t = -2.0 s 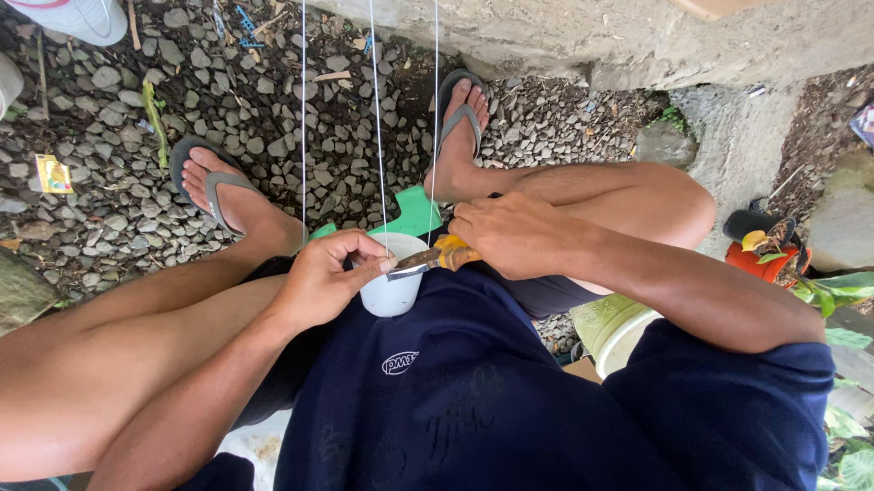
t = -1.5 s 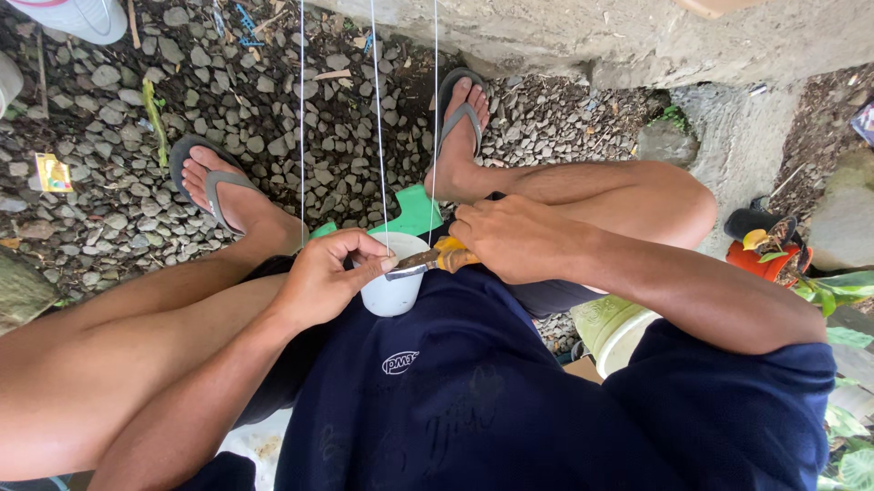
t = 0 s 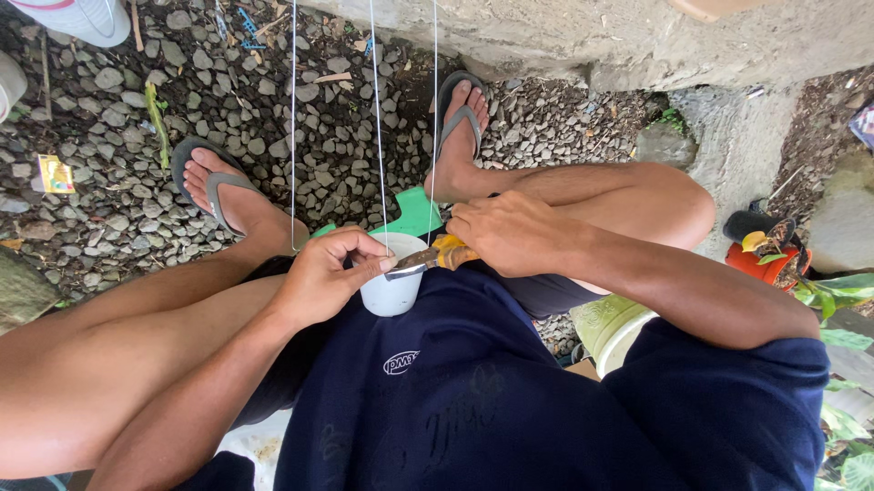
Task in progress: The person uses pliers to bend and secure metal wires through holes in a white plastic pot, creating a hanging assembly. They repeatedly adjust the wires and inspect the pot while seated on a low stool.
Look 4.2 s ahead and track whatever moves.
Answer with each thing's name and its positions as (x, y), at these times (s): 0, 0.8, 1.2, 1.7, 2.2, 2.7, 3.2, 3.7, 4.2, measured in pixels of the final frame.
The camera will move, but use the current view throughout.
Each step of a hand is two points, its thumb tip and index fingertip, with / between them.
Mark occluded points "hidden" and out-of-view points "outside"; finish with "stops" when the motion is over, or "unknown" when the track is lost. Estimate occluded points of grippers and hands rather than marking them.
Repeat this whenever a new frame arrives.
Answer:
small white plastic pot: (391, 280) (389, 271) (386, 267) (386, 264) (379, 258) (367, 257) (363, 261) (377, 252) (382, 265)
yellow-handled pliers: (445, 252) (483, 144) outside outside stops
three-strand metal wire hanger: (378, 123) (373, 103) (361, 57) (367, 58) (317, 82) (363, 78) (349, 95) (402, 100) (446, 88)
left hand: (388, 265)/(386, 260) (388, 269)/(390, 250) (387, 259)/(391, 236) (383, 252)/(389, 231) (370, 261)/(330, 194) (387, 273)/(350, 209) (367, 285)/(365, 210) (389, 293)/(367, 197) (397, 328)/(371, 203)
right hand: (472, 246)/(466, 235) (492, 172)/(498, 156) outside (451, 96)/(426, 108) (395, 212)/(389, 202) (355, 123)/(350, 106) (407, 166)/(396, 133) (427, 200)/(417, 159) (419, 159)/(407, 128)

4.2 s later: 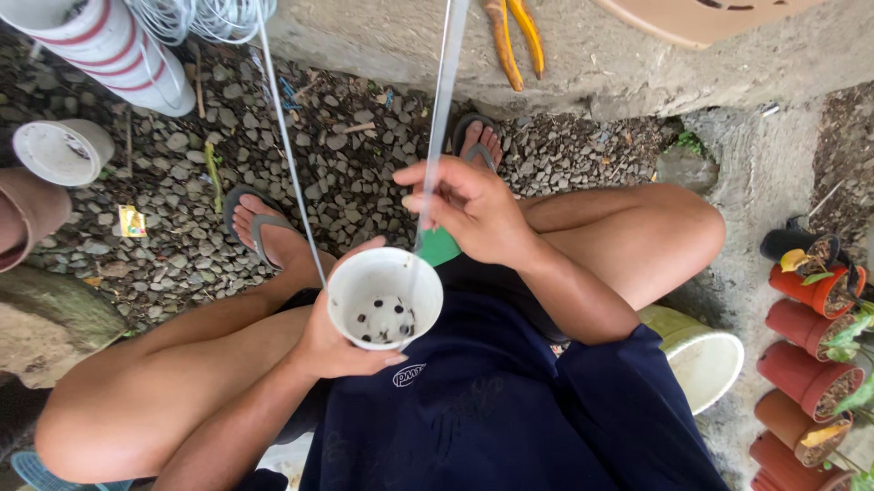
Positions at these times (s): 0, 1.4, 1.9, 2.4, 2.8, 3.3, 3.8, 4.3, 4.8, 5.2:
small white plastic pot: (384, 299) (305, 322) (303, 325) (335, 320) (380, 280) (383, 281) (384, 276) (393, 281) stops
three-strand metal wire hanger: (434, 143) (311, 130) (317, 125) (366, 125) (397, 117) (391, 111) (377, 113) (399, 114) (399, 85) (400, 100)
left hand: (396, 357)/(375, 244) (225, 344)/(358, 275) (222, 342)/(362, 279) (307, 364)/(380, 246) (406, 343)/(358, 219) (408, 350)/(371, 231) (410, 333)/(361, 221) (418, 339)/(369, 226) (416, 329)/(372, 230) (420, 328)/(366, 223)
right hand: (413, 204)/(401, 179) (351, 216)/(339, 193) (355, 216)/(340, 195) (369, 210)/(356, 191) (384, 208)/(379, 198) (380, 213)/(377, 203) (379, 214)/(387, 178) (384, 258)/(393, 243) (392, 255)/(396, 243) (383, 253)/(388, 191)

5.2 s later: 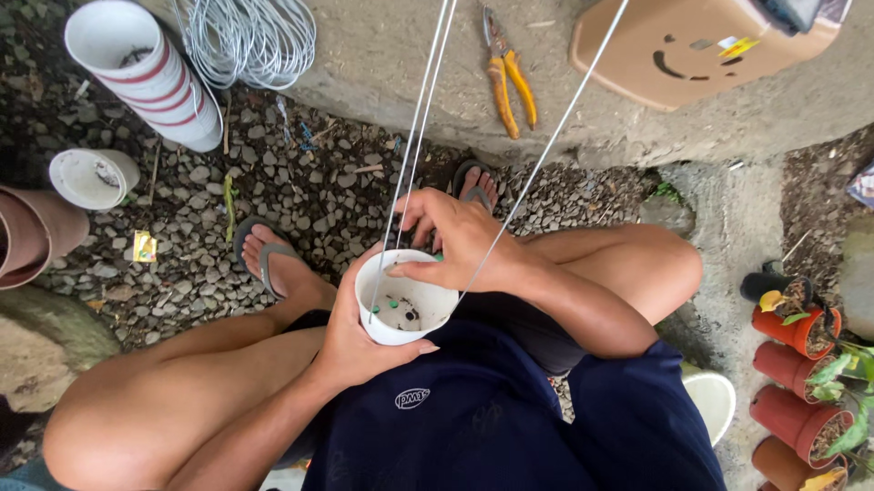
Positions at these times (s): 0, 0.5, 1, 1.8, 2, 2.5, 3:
yellow-handled pliers: (505, 72) (505, 72) (505, 72) (504, 59) (506, 73) (495, 238) (446, 259)
three-strand metal wire hanger: (417, 143) (399, 148) (401, 149) (423, 159) (425, 158) (410, 169) (406, 172)
left hand: (429, 347)/(381, 249) (431, 359)/(407, 266) (428, 352)/(405, 270) (424, 360)/(399, 270) stops
right hand: (398, 275)/(404, 220) (401, 276)/(399, 238) (400, 282)/(400, 239) (490, 79)/(524, 54) (499, 92)/(523, 61) (512, 254)/(502, 238) (498, 267)/(493, 243)

